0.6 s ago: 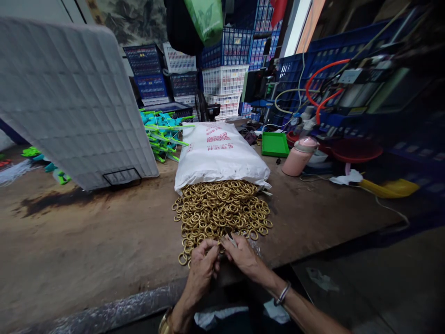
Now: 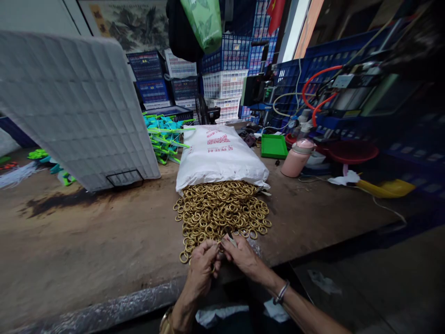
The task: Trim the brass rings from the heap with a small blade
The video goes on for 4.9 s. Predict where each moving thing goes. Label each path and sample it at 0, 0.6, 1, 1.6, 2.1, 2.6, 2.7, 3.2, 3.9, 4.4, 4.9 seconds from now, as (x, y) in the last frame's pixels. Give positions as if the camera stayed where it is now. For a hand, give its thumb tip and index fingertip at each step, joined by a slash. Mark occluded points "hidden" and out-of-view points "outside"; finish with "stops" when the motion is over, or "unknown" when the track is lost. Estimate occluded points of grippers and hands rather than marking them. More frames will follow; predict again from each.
small blade with white-wrapped handle: (232, 241) (235, 237) (232, 239) (232, 237) (225, 247) (260, 231) (262, 232) (257, 233) (250, 268) (260, 256) (263, 260)
handful of brass rings: hidden hidden hidden hidden hidden (214, 273) (213, 276) (217, 290) hidden hidden hidden
brass ring: hidden hidden hidden hidden hidden hidden hidden hidden (242, 271) (248, 266) (251, 269)
left hand: (219, 243)/(219, 249) (217, 242)/(219, 246) (221, 243)/(223, 253) (220, 244)/(222, 255) (219, 243)/(218, 252) (216, 250)/(218, 262) (215, 251)/(219, 263) (220, 267)/(220, 270) (245, 271)/(242, 282) (252, 268)/(250, 278) (255, 272)/(251, 283)
right hand: (222, 238)/(227, 253) (223, 236)/(227, 252) (220, 237)/(226, 250) (223, 235)/(226, 251) (233, 256)/(225, 254) (260, 235)/(255, 233) (259, 234)/(258, 233) (258, 236)/(256, 234) (242, 270)/(248, 280) (251, 259)/(255, 273) (254, 260)/(254, 271)

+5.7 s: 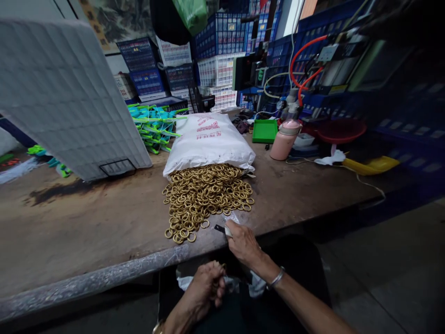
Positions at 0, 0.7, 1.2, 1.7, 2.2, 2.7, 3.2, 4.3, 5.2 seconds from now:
small blade with white-wrapped handle: (225, 230) (211, 218) (219, 229) (232, 219) (229, 232) (222, 232) (219, 240) (215, 220) (216, 224)
brass ring: hidden hidden hidden (225, 220) (214, 230) (212, 236) (208, 236) hidden hidden
right hand: (233, 236)/(225, 233) (218, 223)/(215, 219) (229, 232)/(223, 225) (231, 222)/(224, 216) (220, 228)/(217, 231) (214, 231)/(219, 242) (226, 247)/(219, 245) (211, 222)/(211, 224) (209, 225)/(213, 235)

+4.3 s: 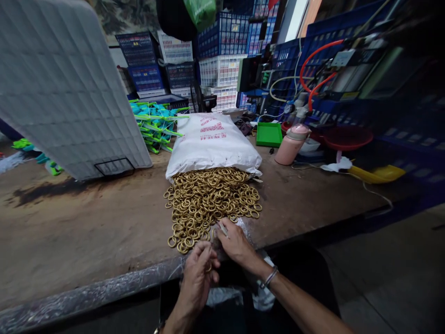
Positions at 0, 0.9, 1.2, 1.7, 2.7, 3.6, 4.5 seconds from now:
small blade with white-wrapped handle: (222, 228) (225, 234) (222, 245) (216, 229) (229, 224) (236, 225) (224, 243)
brass ring: hidden (215, 243) (212, 243) (213, 256) hidden hidden hidden
brass ring: hidden hidden hidden hidden (225, 231) (224, 234) (214, 242)
left hand: (212, 246)/(211, 246) (216, 244)/(218, 256) (214, 242)/(215, 253) (212, 254)/(216, 264) (213, 239)/(213, 236) (228, 234)/(227, 241) (218, 241)/(217, 252)
right hand: (219, 230)/(218, 232) (218, 235)/(222, 246) (223, 247)/(221, 251) (223, 234)/(219, 231) (227, 228)/(228, 231) (226, 228)/(227, 238) (230, 247)/(224, 246)

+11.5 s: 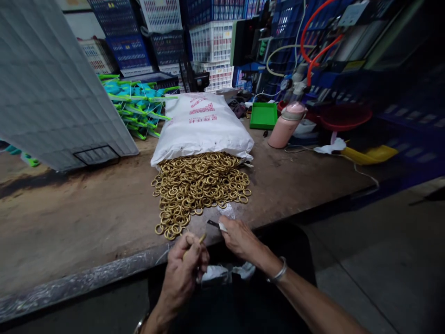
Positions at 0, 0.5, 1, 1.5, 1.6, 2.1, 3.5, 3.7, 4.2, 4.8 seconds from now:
small blade with white-wrapped handle: (218, 225) (196, 218) (214, 217) (220, 223) (220, 224) (220, 220) (191, 212) (199, 212) (222, 218) (220, 218)
handful of brass rings: hidden (170, 257) (184, 248) (192, 237) (194, 237) hidden (179, 259) (180, 256) (195, 241) (194, 237)
brass ring: hidden hidden (202, 219) (208, 226) (208, 227) (210, 228) hidden hidden hidden hidden
left hand: (200, 240)/(198, 247) (174, 236)/(177, 233) (190, 228)/(190, 229) (205, 225)/(206, 232) (207, 227)/(207, 233) (211, 227)/(212, 239) (183, 238)/(188, 236) (181, 237)/(187, 237) (198, 221)/(200, 220) (208, 224)/(209, 231)
right hand: (224, 231)/(219, 231) (201, 221)/(197, 213) (207, 216)/(207, 221) (212, 221)/(213, 228) (211, 223)/(214, 231) (213, 221)/(217, 231) (200, 216)/(194, 210) (204, 215)/(199, 213) (212, 217)/(212, 225) (210, 221)/(214, 227)

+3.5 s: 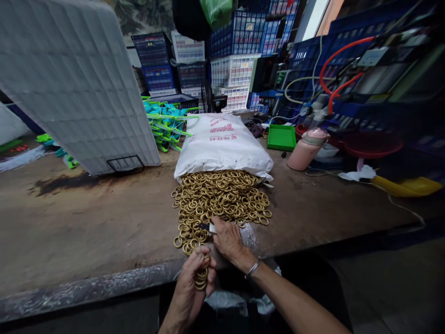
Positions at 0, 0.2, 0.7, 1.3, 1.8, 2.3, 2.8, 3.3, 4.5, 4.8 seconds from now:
small blade with white-wrapped handle: (209, 227) (217, 228) (244, 238) (242, 237) (241, 241) (228, 247) (233, 236) (210, 225) (236, 235) (236, 234)
handful of brass rings: (201, 276) (202, 274) (217, 259) (215, 254) (213, 253) (210, 252) hidden hidden hidden hidden
brass ring: hidden hidden (229, 239) (229, 243) (228, 243) (222, 246) (244, 283) hidden hidden hidden
left hand: (205, 254)/(209, 252) (204, 252)/(208, 253) (221, 238)/(221, 237) (231, 242)/(230, 250) (225, 242)/(224, 252) (225, 240)/(221, 249) (242, 278)/(240, 290) (230, 273)/(231, 270) (224, 241)/(224, 243) (221, 241)/(220, 244)
right hand: (218, 232)/(212, 226) (223, 232)/(217, 229) (233, 236)/(233, 244) (232, 239)/(235, 247) (232, 238)/(232, 247) (237, 255)/(227, 248) (241, 242)/(234, 238) (219, 229)/(212, 222) (226, 236)/(228, 246) (225, 235)/(228, 246)

